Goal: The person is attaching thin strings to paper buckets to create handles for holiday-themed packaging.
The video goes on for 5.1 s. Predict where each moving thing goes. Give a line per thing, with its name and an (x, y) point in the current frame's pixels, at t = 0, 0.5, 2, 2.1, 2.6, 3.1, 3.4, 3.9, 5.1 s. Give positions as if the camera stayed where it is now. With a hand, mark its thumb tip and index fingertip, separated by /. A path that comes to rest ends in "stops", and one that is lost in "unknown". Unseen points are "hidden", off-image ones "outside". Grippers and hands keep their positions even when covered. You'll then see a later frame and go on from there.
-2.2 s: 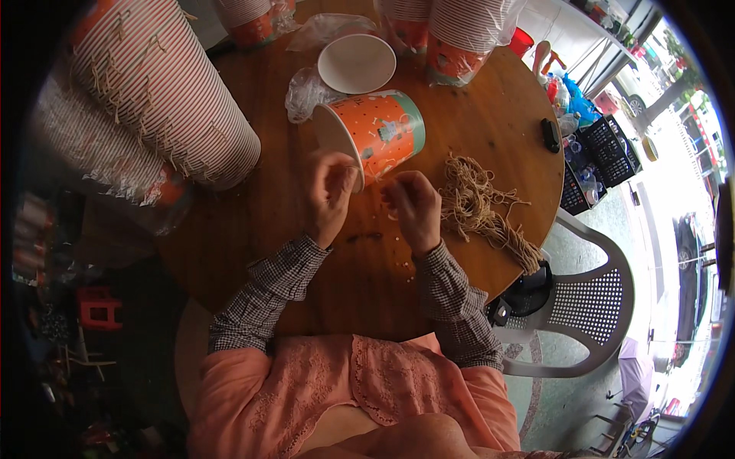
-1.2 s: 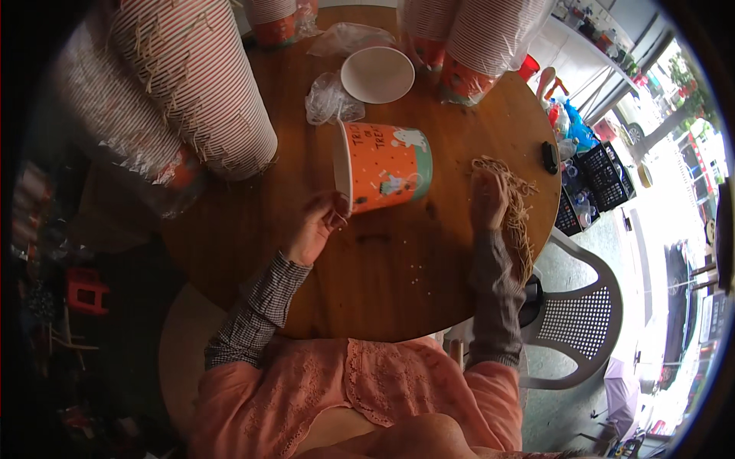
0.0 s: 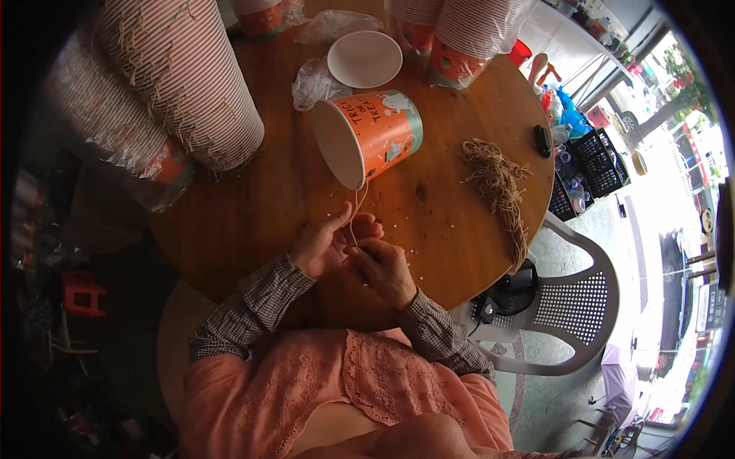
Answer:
orange Halloween paper bucket: (367, 137) (364, 136) (403, 196) (398, 192) (392, 182) (382, 191) (391, 197) (357, 185) (329, 154)
thin twine string: (353, 220) (341, 223) (348, 216) (344, 213) (346, 196) (386, 136) (356, 117) (419, 105) (368, 205)
left hand: (349, 204)/(368, 215) (336, 185)/(342, 192) (339, 182)/(331, 186) (336, 176)/(323, 179) (338, 135)/(337, 125) (332, 175)/(334, 171) (340, 179)/(340, 177) (306, 153)/(316, 148) (379, 251)/(367, 255)
right hand: (356, 251)/(350, 253) (341, 252)/(337, 248) (379, 251)/(376, 240) (371, 247)/(370, 234) (368, 231)/(362, 220) (414, 132)/(397, 147) (386, 78)/(368, 96) (523, 100)/(498, 91) (415, 248)/(410, 234)

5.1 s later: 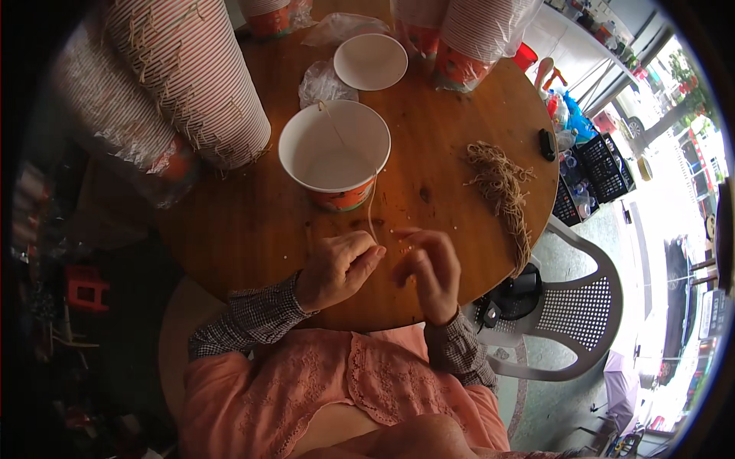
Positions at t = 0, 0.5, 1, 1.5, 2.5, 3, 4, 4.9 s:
orange Halloween paper bucket: (335, 155) (335, 155) (335, 155) (335, 155) (326, 154) (328, 159) (336, 158) (353, 219)
thin twine string: (372, 204) (361, 204) (362, 204) (349, 177) (357, 182) (354, 188) (343, 196) (352, 241)
left hand: (382, 250)/(371, 253) (371, 252)/(365, 250) (368, 252)/(367, 248) (372, 232)/(378, 227) (344, 180)/(349, 160) (345, 188)/(352, 172) (342, 195)/(340, 185) (351, 239)/(346, 234)
right hand: (418, 248)/(414, 234) (379, 262)/(384, 254) (381, 262)/(386, 254) (390, 237)/(392, 230) (368, 185)/(362, 186) (367, 190)/(357, 192) (396, 178)/(399, 169) (360, 249)/(363, 239)

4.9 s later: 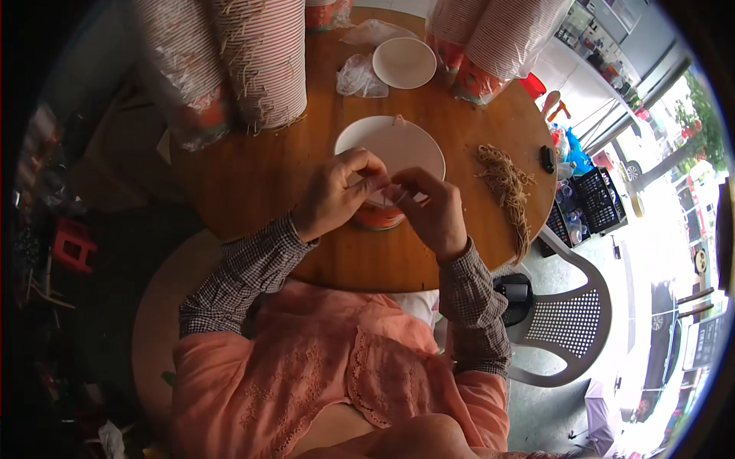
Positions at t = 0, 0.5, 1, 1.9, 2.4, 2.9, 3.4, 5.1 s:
orange Halloween paper bucket: (389, 166) (343, 273) (359, 282) (364, 269) (367, 271) (369, 276) (375, 279) (375, 258)
thin twine string: (387, 184) (354, 256) (375, 267) (381, 271) (376, 276) (375, 258) (369, 266) (389, 225)
left hand: (387, 181)/(382, 177) (352, 313)/(350, 291) (366, 330)/(360, 315) (370, 282)/(370, 278) (374, 284)/(375, 279) (360, 259)/(366, 249) (369, 254)/(375, 244) (361, 243)/(365, 231)
right hand: (393, 192)/(396, 184) (365, 308)/(365, 300) (378, 304)/(386, 308) (416, 265)/(420, 250) (393, 278)/(395, 270) (405, 287)/(407, 281) (396, 246)/(390, 240) (380, 242)/(380, 236)

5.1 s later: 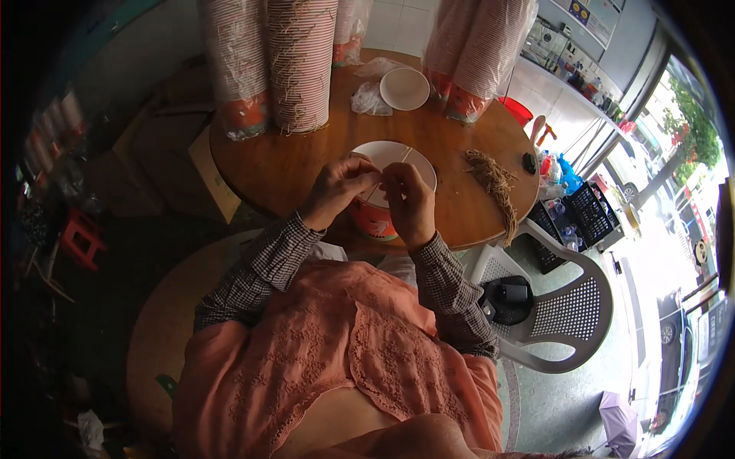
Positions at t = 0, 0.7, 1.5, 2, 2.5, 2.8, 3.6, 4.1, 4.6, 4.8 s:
thin twine string: (396, 164) (393, 161) (396, 160) (385, 187) (386, 186) (384, 186) (379, 183) (382, 179) (389, 178) (412, 175)
left hand: (377, 176)/(379, 172) (373, 176)/(382, 173) (382, 185)/(379, 174) (376, 180)/(371, 169) (380, 189)/(373, 169) (377, 191)/(378, 188) (365, 185)/(365, 180) (386, 177)/(385, 170) (363, 185)/(360, 180) (354, 186)/(349, 182)
right hand: (390, 177)/(391, 172) (391, 176)/(389, 172) (390, 179)/(389, 171) (400, 176)/(392, 169) (401, 178)/(394, 171) (402, 177)/(395, 169) (405, 168)/(400, 169) (400, 174)/(396, 162) (423, 180)/(417, 163) (449, 176)/(447, 164)

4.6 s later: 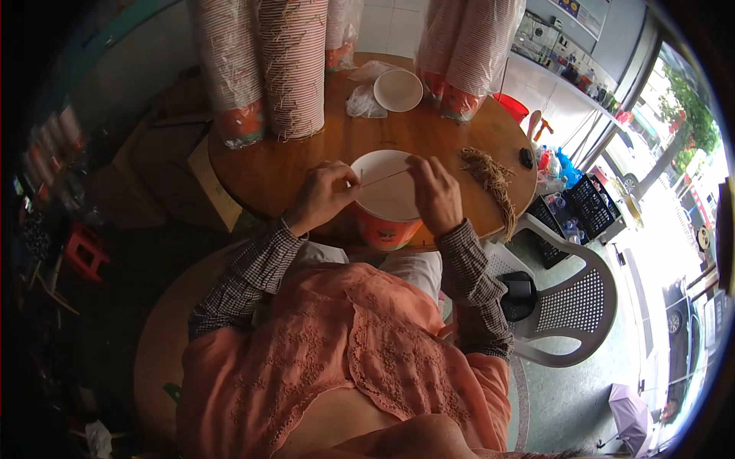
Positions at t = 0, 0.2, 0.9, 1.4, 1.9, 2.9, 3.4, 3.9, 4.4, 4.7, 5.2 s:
orange Halloween paper bucket: (390, 197) (393, 198) (408, 184) (405, 175) (408, 159) outside hidden hidden hidden hidden hidden
orange Halloween paper bucket: (397, 91) (397, 91) (397, 91) (397, 91) (397, 91) (397, 91) (397, 91) (397, 91) (387, 95) (376, 68) (363, 125)
thin twine string: (385, 178) (407, 174) (422, 175) (395, 197) hidden hidden hidden hidden hidden hidden hidden
left hand: (359, 186)/(357, 181) (351, 188)/(346, 184) (382, 191)/(384, 177) (383, 188)/(382, 181) (383, 138)/(380, 134) outside outside (371, 83)/(376, 74) (366, 89)/(361, 85) (352, 78)/(350, 78) (328, 116)/(333, 102)
right hand: (418, 178)/(411, 162) (444, 173)/(441, 161) (456, 174)/(458, 169) (420, 224)/(417, 210) (428, 225)/(426, 214) (424, 228)/(421, 219) (449, 214)/(447, 205) (454, 148)/(452, 146) (445, 145)/(445, 143) (446, 145)/(446, 144) (481, 155)/(481, 155)

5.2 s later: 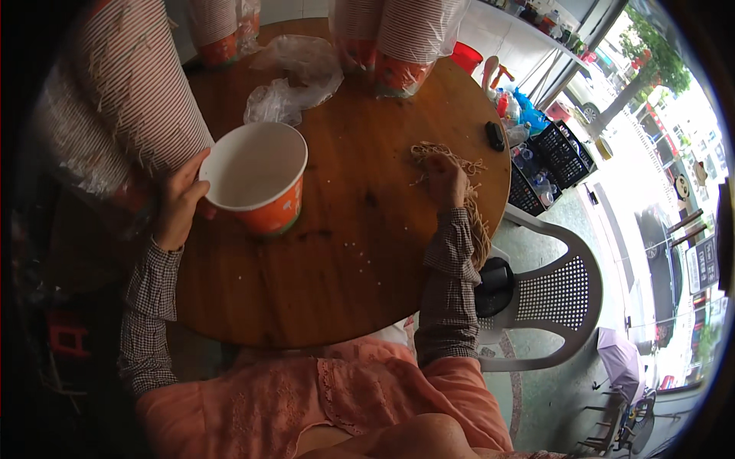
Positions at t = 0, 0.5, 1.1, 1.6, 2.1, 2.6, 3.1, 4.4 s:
orange Halloween paper bucket: (256, 176) (253, 221) (267, 233) stops
bundle of twine strings: (459, 184) (459, 184) (459, 184) (451, 200) (446, 225) stops
thin twine string: hidden hidden hidden (415, 213) (375, 252) (371, 256) stops
left hand: (205, 181)/(209, 149) (209, 235)/(208, 205) (224, 262)/(205, 233) (305, 298)/(310, 291) (357, 270)/(356, 278) (366, 271)/(366, 258) (360, 265)/(358, 263) (360, 269)/(356, 267)
right hand: (438, 158)/(437, 156) (426, 172)/(426, 169) (421, 180)/(421, 174) (384, 234)/(382, 228) (377, 264)/(379, 256) (375, 265)/(371, 256) (369, 268)/(370, 262) (368, 269)/(368, 264)

